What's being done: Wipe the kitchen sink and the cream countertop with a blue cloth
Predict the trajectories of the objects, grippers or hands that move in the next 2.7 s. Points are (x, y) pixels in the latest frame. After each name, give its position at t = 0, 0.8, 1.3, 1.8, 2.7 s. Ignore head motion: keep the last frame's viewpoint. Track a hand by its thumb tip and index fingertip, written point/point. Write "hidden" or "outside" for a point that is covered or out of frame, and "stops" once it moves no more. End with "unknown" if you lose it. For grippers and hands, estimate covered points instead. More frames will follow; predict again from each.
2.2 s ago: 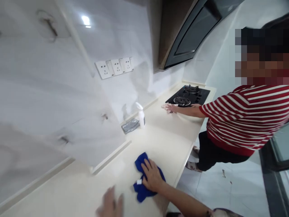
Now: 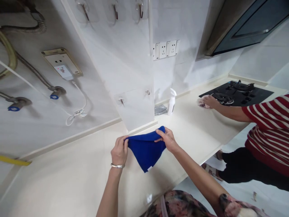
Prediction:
blue cloth: (146, 148) (155, 157) (151, 154) (194, 146) (117, 189)
left hand: (127, 141)/(128, 137) (147, 171)/(149, 167) (144, 165)/(143, 156) (97, 186)/(88, 187) (90, 197)/(85, 194)
right hand: (156, 129)/(156, 131) (174, 154)/(174, 156) (144, 158)/(143, 149) (188, 142)/(189, 136) (113, 201)/(107, 190)

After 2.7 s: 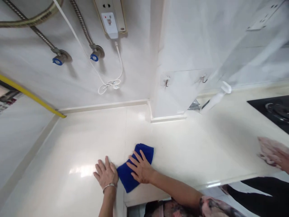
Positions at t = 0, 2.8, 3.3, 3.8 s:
blue cloth: (135, 167) (173, 177) (223, 157) (157, 137)
right hand: (131, 176)/(126, 164) (169, 180)/(167, 165) (220, 154)/(231, 149) (155, 139)/(160, 129)

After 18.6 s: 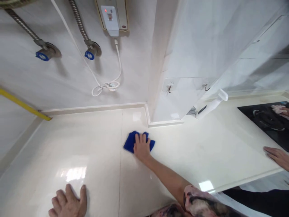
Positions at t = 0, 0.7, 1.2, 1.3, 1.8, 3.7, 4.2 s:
blue cloth: (139, 142) (135, 134) (137, 115) (126, 116) (102, 169) outside outside
right hand: (135, 145)/(137, 135) (136, 136)/(130, 132) (132, 116)/(133, 111) (123, 119)/(124, 114) (102, 178)/(98, 171) outside outside

